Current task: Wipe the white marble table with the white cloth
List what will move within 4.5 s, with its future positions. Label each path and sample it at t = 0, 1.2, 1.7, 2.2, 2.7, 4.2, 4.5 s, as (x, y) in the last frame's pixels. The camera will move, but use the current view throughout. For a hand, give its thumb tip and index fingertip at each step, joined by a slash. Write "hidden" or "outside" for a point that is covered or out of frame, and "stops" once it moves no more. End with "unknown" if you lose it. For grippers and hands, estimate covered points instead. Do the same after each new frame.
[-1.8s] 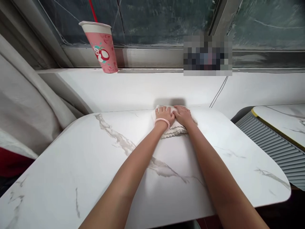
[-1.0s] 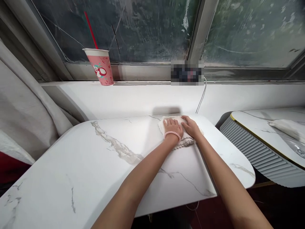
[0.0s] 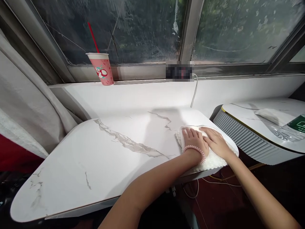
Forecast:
white cloth: (202, 149) (184, 118) (184, 122) (182, 150) (169, 154) (158, 118) (159, 121)
left hand: (204, 140)/(197, 131) (183, 110)/(181, 108) (183, 116)/(179, 113) (180, 142)/(176, 133) (166, 144)/(165, 135) (156, 111)/(156, 110) (157, 115)/(157, 112)
right hand: (204, 135)/(198, 130) (185, 109)/(181, 107) (185, 115)/(182, 112) (183, 139)/(179, 133) (170, 141)/(166, 135) (160, 110)/(157, 109) (161, 114)/(159, 112)

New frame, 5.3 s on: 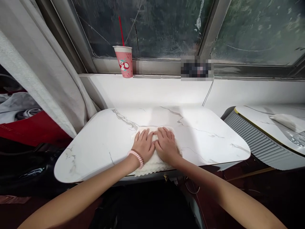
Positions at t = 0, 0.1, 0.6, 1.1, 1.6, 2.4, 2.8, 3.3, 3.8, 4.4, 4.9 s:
white cloth: (154, 151) (154, 150) (149, 119) (149, 113) (148, 119) (132, 150) (134, 124) (132, 114) (131, 118) (107, 156) (102, 133)
left hand: (153, 142)/(153, 134) (152, 139)/(152, 132) (146, 112)/(149, 109) (147, 105)/(148, 104) (147, 113)/(148, 110) (130, 138)/(131, 131) (132, 115)/(133, 113) (131, 107)/(133, 105) (129, 111)/(131, 109) (104, 143)/(108, 135) (102, 124)/(105, 120)
right hand: (157, 141)/(153, 135) (157, 138)/(152, 132) (151, 113)/(150, 110) (151, 107)/(150, 105) (151, 113)/(149, 111) (133, 139)/(132, 132) (135, 116)/(133, 114) (134, 107)/(133, 106) (132, 110)/(132, 109) (108, 145)/(108, 137) (104, 125)/(104, 121)

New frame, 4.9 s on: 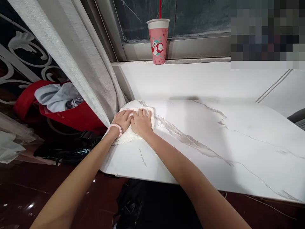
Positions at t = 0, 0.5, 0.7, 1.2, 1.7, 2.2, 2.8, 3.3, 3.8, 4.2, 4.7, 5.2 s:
white cloth: (131, 125) (141, 108) (141, 108) (142, 125) (157, 160) (161, 116) (165, 107) (173, 127) (194, 158) (193, 124) (194, 110) (199, 115)
left hand: (131, 116)/(133, 112) (140, 101)/(141, 99) (140, 101)/(142, 99) (140, 117)/(141, 112) (154, 145)/(153, 135) (159, 107)/(159, 104) (164, 100)/(164, 97) (171, 118)/(170, 112) (193, 143)/(189, 133) (192, 114)/(190, 111) (192, 101)/(191, 100) (197, 108)/(194, 105)
right hand: (133, 118)/(133, 113) (142, 102)/(141, 99) (142, 102)/(142, 99) (143, 119)/(142, 114) (159, 151)/(155, 139) (163, 109)/(159, 106) (168, 101)/(165, 98) (176, 120)/(172, 115) (198, 147)/(190, 136) (197, 117)/(190, 111) (197, 103)/(192, 100) (202, 110)/(196, 106)

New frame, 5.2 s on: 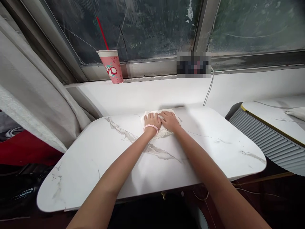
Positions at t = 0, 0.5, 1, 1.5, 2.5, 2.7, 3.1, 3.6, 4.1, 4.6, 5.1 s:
white cloth: (162, 123) (177, 160) (181, 147) (181, 118) (199, 148) (209, 155) (213, 146) (197, 121) (195, 119) (194, 136) (174, 153)
left hand: (158, 118)/(157, 115) (174, 148)/(169, 137) (181, 137)/(176, 129) (181, 112)/(178, 109) (200, 138)/(192, 128) (210, 146)/(199, 134) (211, 137)/(203, 129) (197, 114)/(192, 112) (195, 112)/(191, 110) (194, 129)/(189, 122) (173, 144)/(171, 134)
right hand: (162, 119)/(158, 116) (178, 150)/(170, 141) (183, 131)/(176, 131) (182, 110)/(178, 109) (200, 136)/(193, 131) (210, 144)/(201, 137) (213, 135)/(204, 130) (198, 113)/(193, 111) (197, 112)/(193, 110) (197, 128)/(191, 124) (176, 143)/(172, 136)

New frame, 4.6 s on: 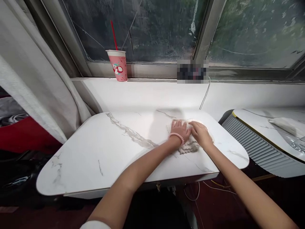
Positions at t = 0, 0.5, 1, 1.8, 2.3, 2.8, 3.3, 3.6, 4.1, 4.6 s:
white cloth: (189, 135) (170, 150) (152, 126) (149, 120) (139, 140) (122, 148) (123, 125) (120, 120) (105, 125) (100, 154)
left hand: (189, 129)/(185, 123) (170, 141)/(169, 132) (151, 116)/(153, 115) (146, 112)/(147, 110) (137, 131)/(139, 126) (120, 136)/(123, 131) (121, 117)/(124, 114) (119, 111)/(122, 110) (103, 116)/(107, 114) (98, 143)/(102, 137)
right hand: (192, 128)/(187, 125) (173, 140)/(169, 134) (155, 118)/(153, 117) (151, 113)/(148, 111) (141, 133)/(140, 129) (123, 139)/(123, 132) (124, 118)/(124, 115) (120, 112)/(122, 110) (105, 118)/(107, 114) (100, 147)/(103, 138)

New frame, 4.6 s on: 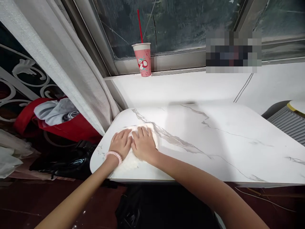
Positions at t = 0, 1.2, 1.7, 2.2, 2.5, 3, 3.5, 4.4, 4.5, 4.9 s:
white cloth: (132, 147) (161, 116) (167, 128) (191, 153) (190, 135) (188, 116) (193, 118) (228, 152) (224, 144) (214, 120)
left hand: (130, 137)/(132, 131) (159, 108)/(160, 106) (165, 120)/(164, 116) (188, 141)/(184, 132) (188, 125)/(185, 120) (187, 107)/(185, 106) (190, 110)/(187, 107) (226, 139)/(218, 129) (223, 133)/(217, 124) (213, 111)/(208, 108)
right hand: (132, 141)/(134, 132) (162, 110)/(161, 107) (169, 122)/(166, 118) (193, 145)/(187, 137) (192, 127)/(187, 122) (191, 109)/(186, 106) (194, 112)/(190, 108) (230, 140)/(220, 132) (228, 134)/(219, 127) (216, 112)/(210, 110)

